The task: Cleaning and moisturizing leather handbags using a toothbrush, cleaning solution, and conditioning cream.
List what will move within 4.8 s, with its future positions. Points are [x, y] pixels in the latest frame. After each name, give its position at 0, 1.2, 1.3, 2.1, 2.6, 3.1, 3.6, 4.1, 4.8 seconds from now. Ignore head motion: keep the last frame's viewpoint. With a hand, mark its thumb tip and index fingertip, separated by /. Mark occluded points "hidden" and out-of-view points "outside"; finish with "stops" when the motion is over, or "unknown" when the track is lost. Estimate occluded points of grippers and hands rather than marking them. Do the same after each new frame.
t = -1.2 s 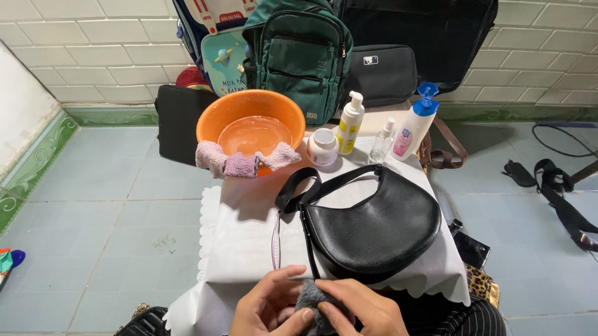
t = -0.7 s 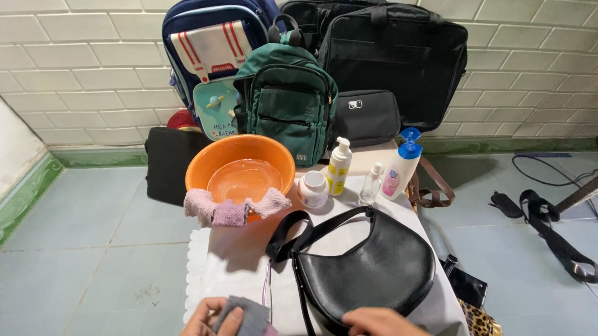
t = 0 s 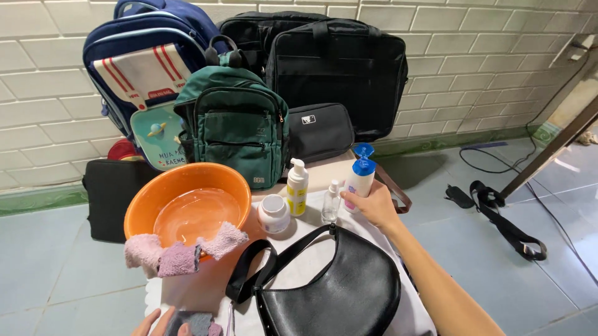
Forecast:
gray and pink cloth: [194, 326] outside stops
white bottle with blue flip cap: [359, 184] [370, 258] [369, 259] [372, 264] [372, 263] [381, 258] [403, 247] [430, 235] [365, 189]
left hand: [187, 321]/[172, 307] outside/[263, 314] outside/[263, 314] outside/[262, 314] outside/[262, 314] outside/[261, 314] outside/[260, 314] stops
right hand: [344, 196]/[347, 184] [376, 256]/[357, 241] [376, 258]/[356, 243] [376, 262]/[358, 247] [376, 262]/[358, 247] [382, 256]/[363, 243] [401, 247]/[382, 238] [410, 245]/[413, 217] [349, 200]/[360, 192]

